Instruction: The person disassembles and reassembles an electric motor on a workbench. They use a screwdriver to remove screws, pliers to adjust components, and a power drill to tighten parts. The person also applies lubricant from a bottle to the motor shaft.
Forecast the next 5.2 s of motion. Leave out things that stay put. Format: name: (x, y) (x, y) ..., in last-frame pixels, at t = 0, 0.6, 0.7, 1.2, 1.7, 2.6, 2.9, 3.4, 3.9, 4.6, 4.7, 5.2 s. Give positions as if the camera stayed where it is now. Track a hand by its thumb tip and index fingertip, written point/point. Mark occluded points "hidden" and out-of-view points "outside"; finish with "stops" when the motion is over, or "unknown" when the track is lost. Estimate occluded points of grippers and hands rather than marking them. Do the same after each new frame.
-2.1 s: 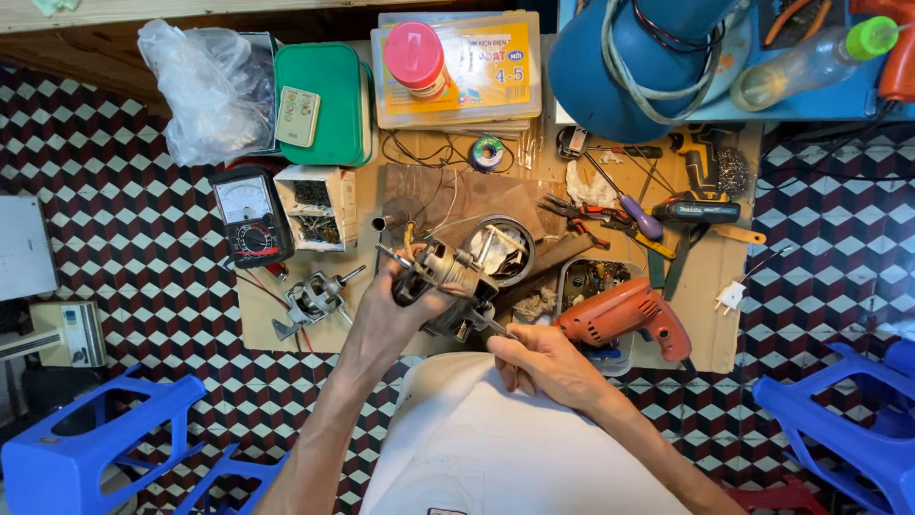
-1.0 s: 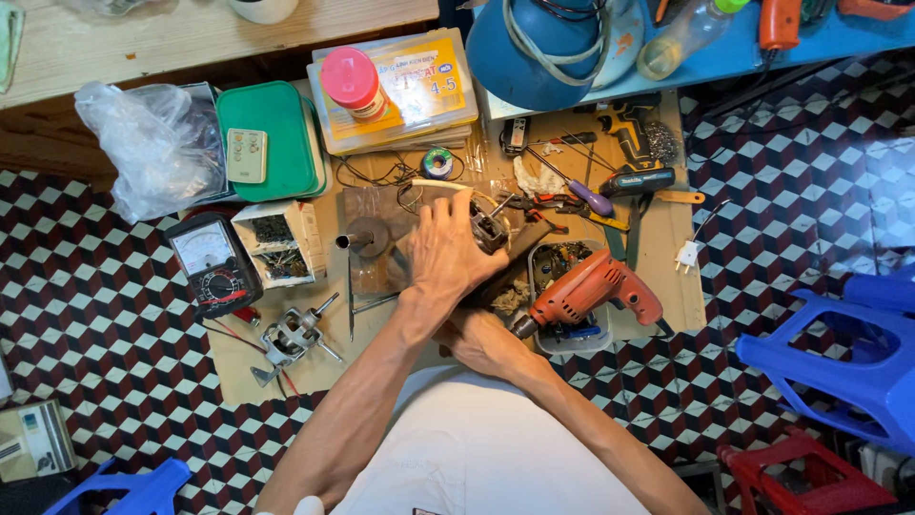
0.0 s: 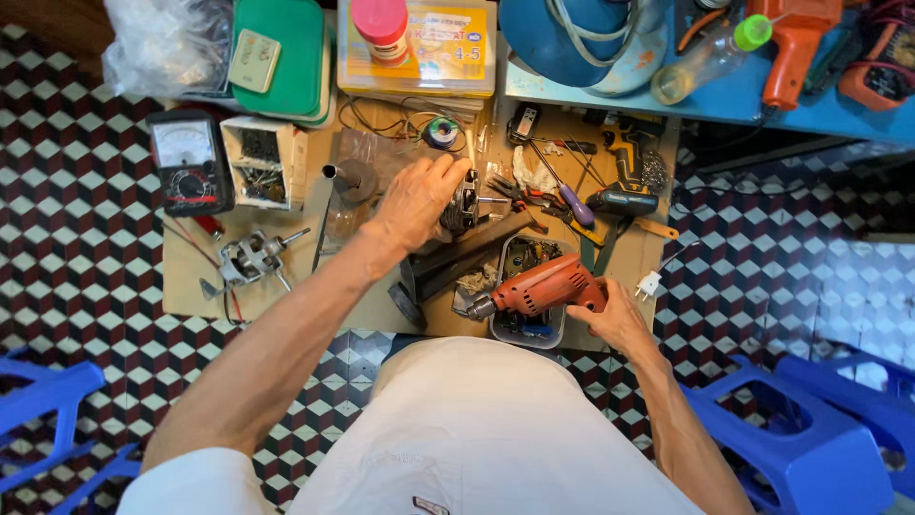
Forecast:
metal electric motor with long shaft: (452, 202) (453, 183) stops
orange corded power drill: (548, 286) (576, 272) (586, 267) (606, 251) (603, 256) (603, 251) (616, 258) (607, 251) (602, 247) (599, 244) stops
left hand: (432, 210)/(467, 164) (455, 242)/(437, 244) (518, 278)/(499, 281) (547, 189)/(567, 198) (560, 192)/(578, 202) (547, 184)/(560, 194) (545, 183)/(559, 196) (545, 184)/(562, 203) (544, 178)/(554, 189) (543, 172)/(547, 185) (543, 173)/(549, 184) (532, 172)/(549, 186)
right hand: (571, 311)/(595, 288) (603, 294)/(599, 293) (618, 290)/(611, 287) (633, 283)/(608, 259) (656, 256)/(616, 249) (648, 252)/(608, 248) (693, 259)/(611, 252) (660, 254)/(619, 252) (645, 242)/(609, 243) (641, 242)/(609, 241) (642, 241)/(610, 240) (647, 237)/(600, 234)

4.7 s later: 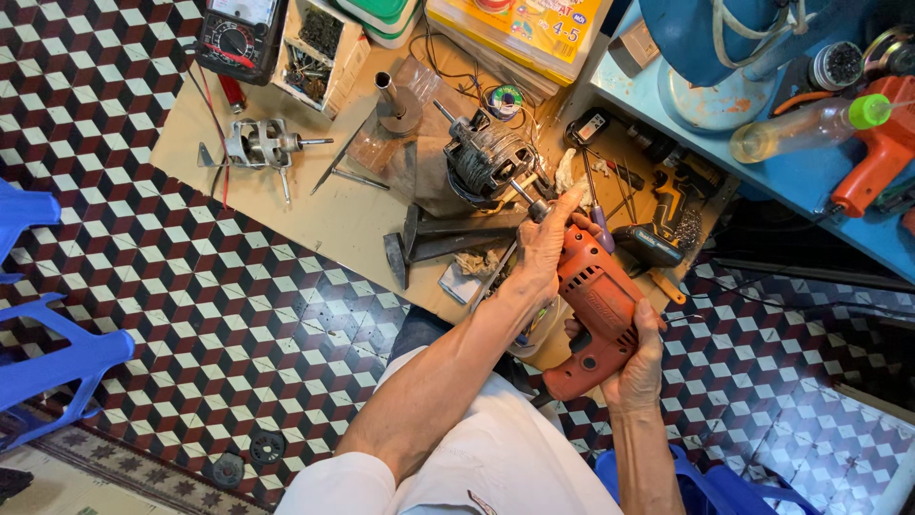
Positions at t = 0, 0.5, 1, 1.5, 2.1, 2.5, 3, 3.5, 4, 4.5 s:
metal electric motor with long shaft: (488, 156) (488, 156) (488, 156) (488, 156) (488, 156) (488, 156) (488, 156) (488, 156) (500, 176) (488, 180)
left hand: (578, 194)/(578, 209) (567, 188)/(576, 211) (562, 190)/(570, 204) (564, 190)/(569, 204) (564, 189)/(571, 209) (568, 188)/(570, 209) (570, 188)/(571, 208) (538, 218)/(525, 216) (501, 213)/(511, 131) (499, 210)/(505, 137)
right hand: (643, 306)/(611, 291) (651, 305)/(604, 280) (650, 302)/(597, 281) (651, 301)/(596, 284) (652, 297)/(608, 281) (650, 298)/(592, 288) (649, 299)/(606, 281) stops

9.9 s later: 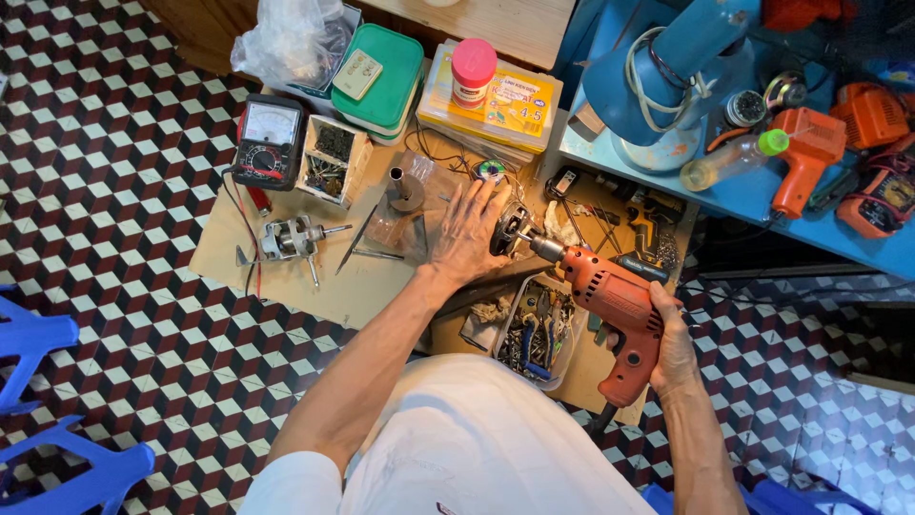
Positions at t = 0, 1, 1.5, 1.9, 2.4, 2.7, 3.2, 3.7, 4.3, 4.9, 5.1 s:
orange corded power drill: (615, 293) (616, 306) (613, 309) stops
left hand: (510, 262)/(505, 183) (509, 264)/(530, 207) (511, 260)/(530, 210) (510, 263)/(528, 212) (513, 263)/(531, 216) (511, 266)/(531, 219) (509, 270)/(532, 215) (509, 268)/(532, 221) (516, 275)/(536, 210) (504, 275)/(530, 222) (503, 276)/(529, 222)
right hand: (656, 287)/(621, 289) (656, 298)/(619, 302) (657, 305)/(618, 308) (658, 307)/(619, 309) (655, 308)/(619, 311) (655, 309)/(615, 313) (655, 312)/(615, 313) (661, 308)/(622, 312) stops

